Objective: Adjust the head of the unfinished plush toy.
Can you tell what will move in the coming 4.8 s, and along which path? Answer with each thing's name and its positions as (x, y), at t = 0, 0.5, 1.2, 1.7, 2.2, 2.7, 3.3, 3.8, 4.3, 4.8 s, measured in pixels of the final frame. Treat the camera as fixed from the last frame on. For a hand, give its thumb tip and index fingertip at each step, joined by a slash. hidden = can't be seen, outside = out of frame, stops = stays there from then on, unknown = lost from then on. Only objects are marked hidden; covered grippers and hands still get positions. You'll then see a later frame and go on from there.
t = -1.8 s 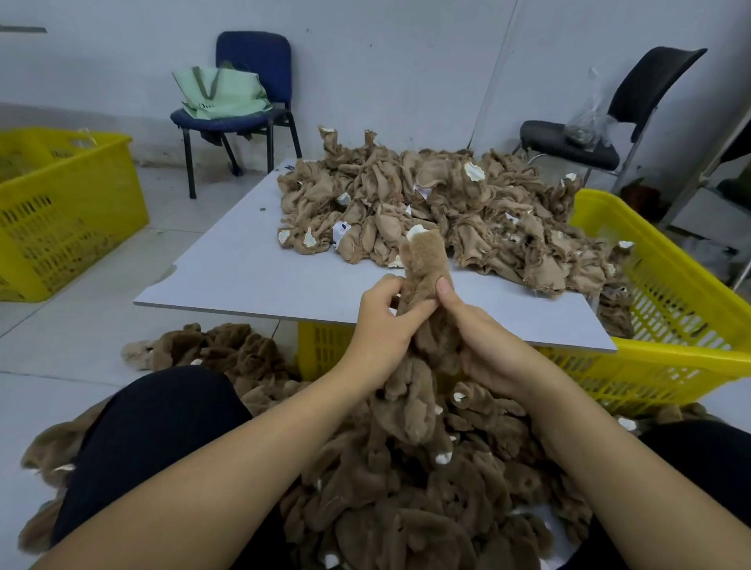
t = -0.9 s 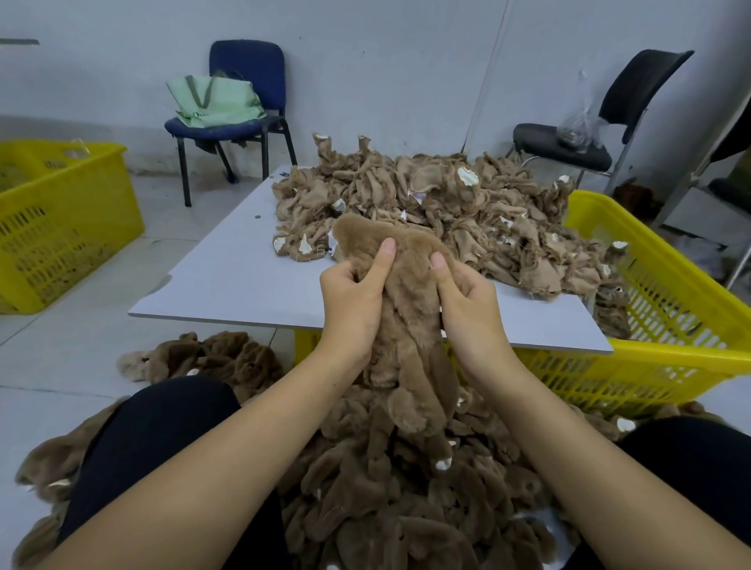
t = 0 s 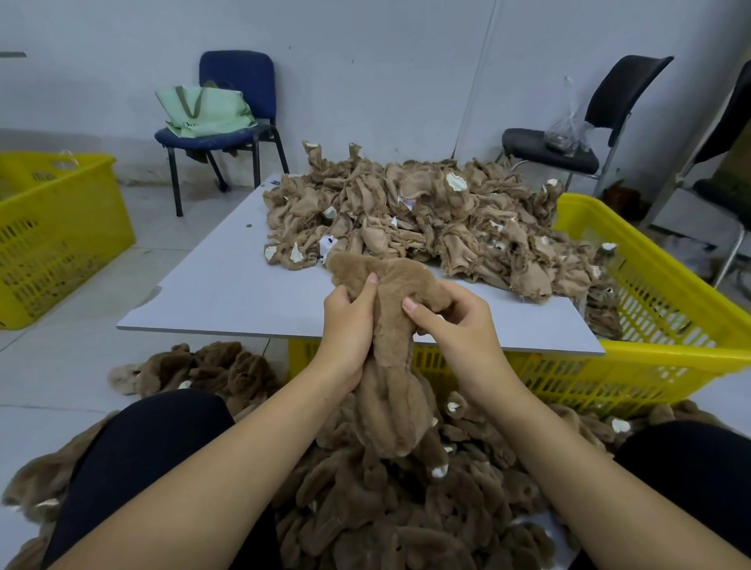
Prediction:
brown furry plush toy skin: (392, 341) (409, 318) (406, 264) (410, 276) (415, 280) (424, 310) (413, 326) (403, 327) (416, 333) (404, 337)
left hand: (374, 273)/(385, 288) (412, 299)/(403, 321) (433, 296)/(439, 302) (437, 315)/(452, 326) (425, 307)/(403, 293) (427, 327)/(400, 332) (423, 309)/(413, 303) (429, 275)/(409, 300) (425, 293)/(408, 306) (392, 271)/(419, 303)
right hand: (403, 300)/(402, 291) (408, 311)/(415, 305) (423, 325)/(429, 307) (437, 321)/(424, 298) (426, 316)/(425, 282) (416, 357)/(406, 314) (427, 264)/(411, 279) (418, 253)/(403, 270) (417, 257)/(404, 282) (397, 274)/(392, 291)

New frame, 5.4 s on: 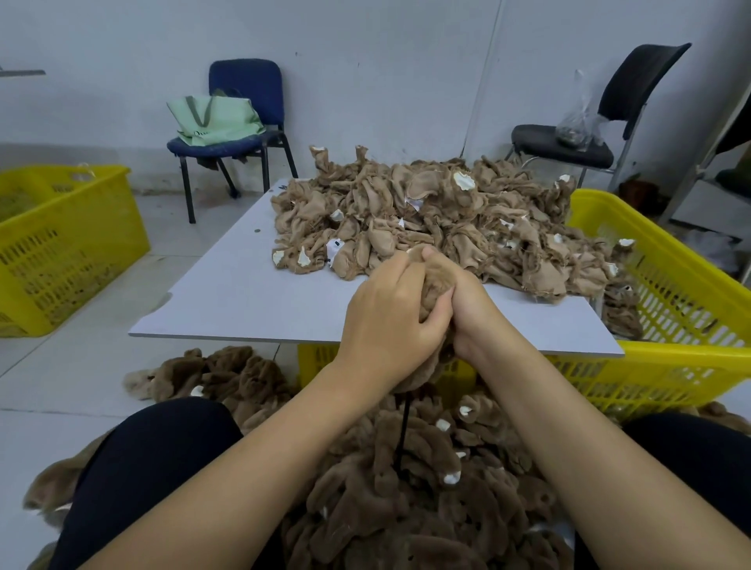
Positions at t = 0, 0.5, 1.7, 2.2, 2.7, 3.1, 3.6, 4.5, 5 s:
brown furry plush toy skin: (432, 308) (423, 316) (417, 314) (420, 318) (426, 313) (436, 316) (420, 324) (421, 318) (425, 329)
left hand: (441, 283)/(423, 286) (433, 305)/(426, 304) (435, 301)/(428, 322) (429, 321)/(423, 327) (426, 313)/(417, 326) (423, 295)/(426, 312) (420, 322)/(412, 344) (439, 317)/(417, 328) (416, 316)/(421, 303)
right hand: (421, 250)/(409, 268) (410, 272)/(399, 295) (415, 290)/(402, 316) (406, 316)/(407, 333) (409, 317)/(409, 326) (414, 272)/(407, 297) (402, 332)/(398, 346) (405, 325)/(408, 343) (423, 265)/(417, 315)

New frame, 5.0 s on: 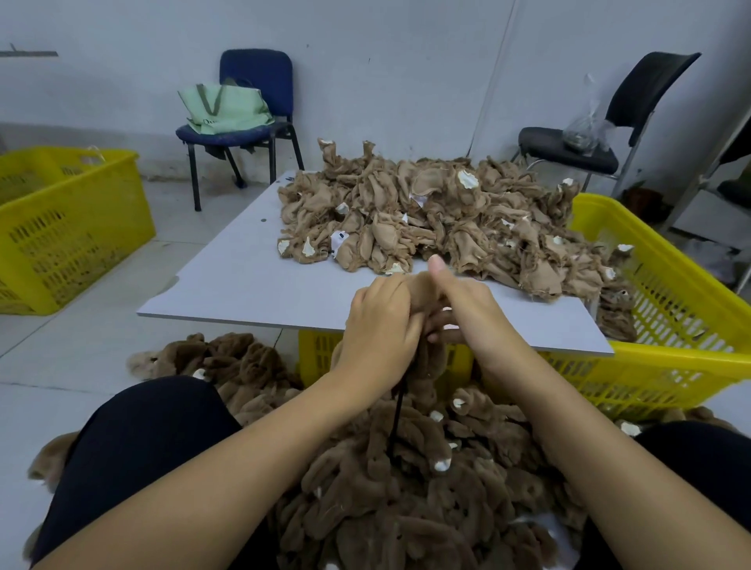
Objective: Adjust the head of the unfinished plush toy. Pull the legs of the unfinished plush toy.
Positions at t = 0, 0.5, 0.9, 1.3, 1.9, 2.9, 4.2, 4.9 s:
brown furry plush toy skin: (422, 317) (399, 320) (407, 338) (401, 323) (398, 344) (422, 321) (404, 330) (413, 328)
left hand: (415, 305)/(421, 294) (411, 274)/(403, 268) (394, 315)/(399, 305) (391, 285)/(405, 269) (408, 292)/(410, 307) (435, 310)/(406, 317) (432, 274)/(414, 290) (428, 299)/(403, 318)
right hand: (423, 257)/(416, 304) (447, 275)/(442, 286) (443, 288)/(441, 290) (432, 312)/(439, 311) (427, 350)/(436, 354) (448, 309)/(503, 258) (448, 271)/(439, 299) (435, 293)/(415, 313)

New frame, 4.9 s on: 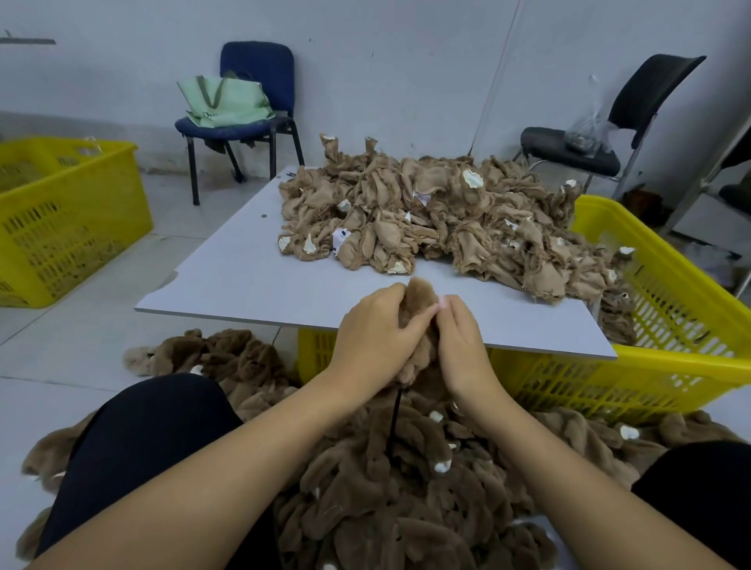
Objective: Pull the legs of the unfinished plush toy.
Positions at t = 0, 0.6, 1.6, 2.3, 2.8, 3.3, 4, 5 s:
brown furry plush toy skin: (418, 329) (429, 322) (425, 344) (430, 350) (420, 354) (425, 338) (425, 340) (418, 370)
left hand: (434, 300)/(408, 319) (423, 315)/(433, 297) (430, 291)/(427, 297) (414, 310)/(418, 331) (412, 287)/(434, 289) (402, 291)/(410, 309) (399, 303)/(416, 302) (419, 289)/(428, 296)
right hand: (441, 294)/(420, 314) (406, 304)/(400, 298) (435, 306)/(419, 307) (432, 311)/(419, 341) (434, 316)/(437, 336) (449, 301)/(448, 319) (443, 308)/(440, 320) (429, 320)/(428, 339)

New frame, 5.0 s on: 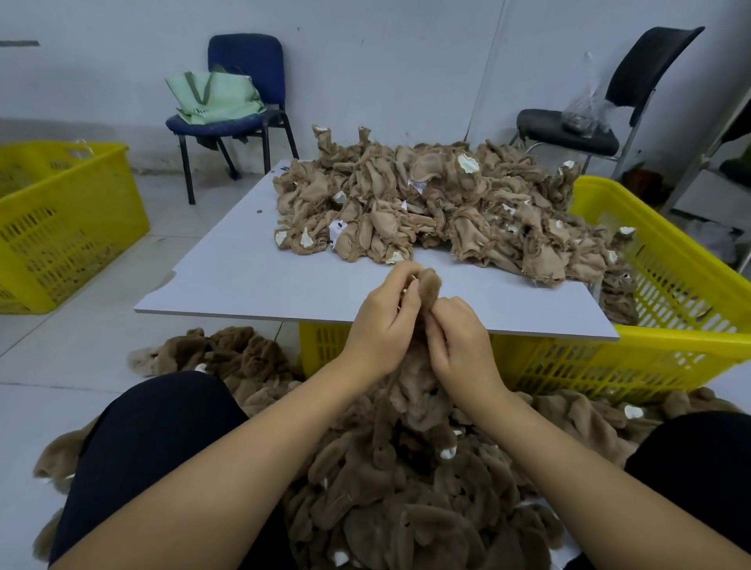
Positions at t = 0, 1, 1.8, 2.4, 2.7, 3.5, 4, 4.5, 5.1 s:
brown furry plush toy skin: (419, 358) (428, 344) (432, 330) (426, 339) (437, 326) (426, 319) (418, 318) (426, 327) (429, 268)
left hand: (417, 277)/(426, 284) (403, 291)/(415, 295) (430, 271)/(436, 292) (423, 296)/(427, 305) (434, 250)/(448, 278) (416, 285)/(421, 295) (409, 307)/(413, 297) (424, 321)/(433, 312) (411, 203)/(425, 222)
right hand: (428, 307)/(428, 327) (433, 285)/(433, 306) (439, 278)/(429, 293) (427, 296)/(421, 314) (441, 253)/(442, 280) (427, 279)/(427, 294) (423, 283)/(414, 286) (413, 293)/(405, 304) (425, 295)/(424, 246)

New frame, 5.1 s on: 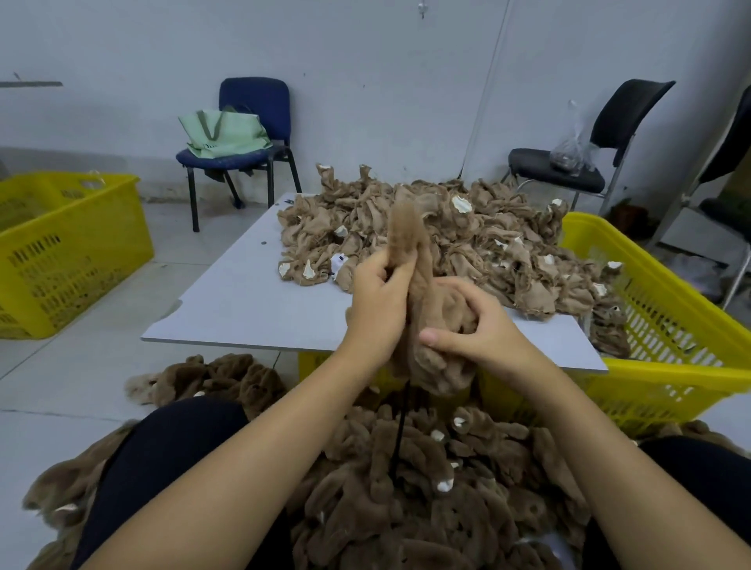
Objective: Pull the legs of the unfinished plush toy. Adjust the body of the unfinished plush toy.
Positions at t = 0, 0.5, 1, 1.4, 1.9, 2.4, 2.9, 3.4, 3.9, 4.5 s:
brown furry plush toy skin: (425, 306) (391, 316) hidden hidden hidden hidden hidden hidden hidden hidden
inside-out brown plush toy skin: hidden hidden (386, 264) (388, 264) (398, 241) (396, 254) (403, 285) (419, 254) (415, 269) (427, 247)
left hand: (409, 247)/(421, 264) (292, 190)/(334, 205) (402, 282)/(400, 287) (402, 284)/(401, 268) (409, 262)/(419, 251) (409, 270)/(422, 268) (402, 270)/(401, 265) (424, 268)/(407, 214) (401, 270)/(395, 280) (417, 253)/(408, 240)
right hand: (422, 332)/(420, 286) (487, 196)/(458, 195) (414, 254)/(410, 258) (399, 272)/(399, 260) (405, 240)/(402, 237) (407, 252)/(407, 249) (419, 292)/(422, 262) (427, 252)/(417, 255) (437, 250)/(428, 244) (436, 254)/(430, 247)

